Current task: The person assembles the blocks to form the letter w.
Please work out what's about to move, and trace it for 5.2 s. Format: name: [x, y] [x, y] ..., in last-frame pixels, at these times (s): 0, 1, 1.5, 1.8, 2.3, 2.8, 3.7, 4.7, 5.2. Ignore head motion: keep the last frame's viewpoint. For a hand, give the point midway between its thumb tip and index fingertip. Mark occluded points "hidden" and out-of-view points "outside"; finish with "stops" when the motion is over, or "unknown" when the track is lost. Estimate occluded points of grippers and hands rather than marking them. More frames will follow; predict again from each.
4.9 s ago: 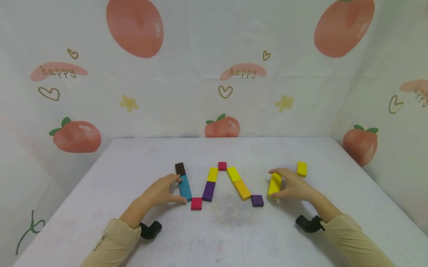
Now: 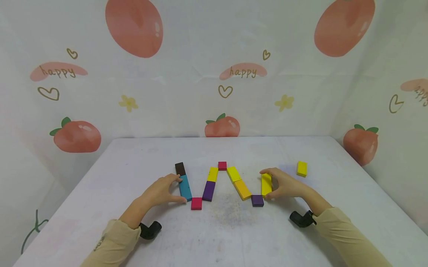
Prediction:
short yellow block: [302, 169] [302, 169] [302, 169] [302, 169] [302, 169] [302, 168] [293, 166] [278, 164] [274, 164]
right hand: [261, 186] [287, 165] [300, 165] [302, 167] [302, 168] [301, 168] [291, 166] [276, 163] [271, 163]

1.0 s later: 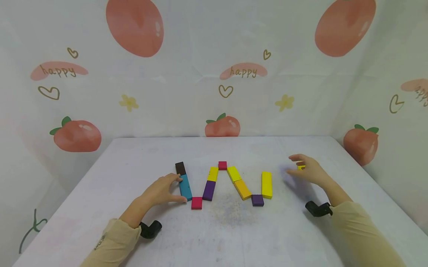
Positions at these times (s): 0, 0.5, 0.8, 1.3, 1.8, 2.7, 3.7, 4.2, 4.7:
short yellow block: [302, 168] [302, 168] [302, 168] [302, 168] [302, 168] [294, 166] [279, 164] [274, 164] [271, 164]
right hand: [287, 165] [301, 165] [302, 167] [302, 168] [301, 168] [291, 166] [276, 163] [271, 163] [268, 163]

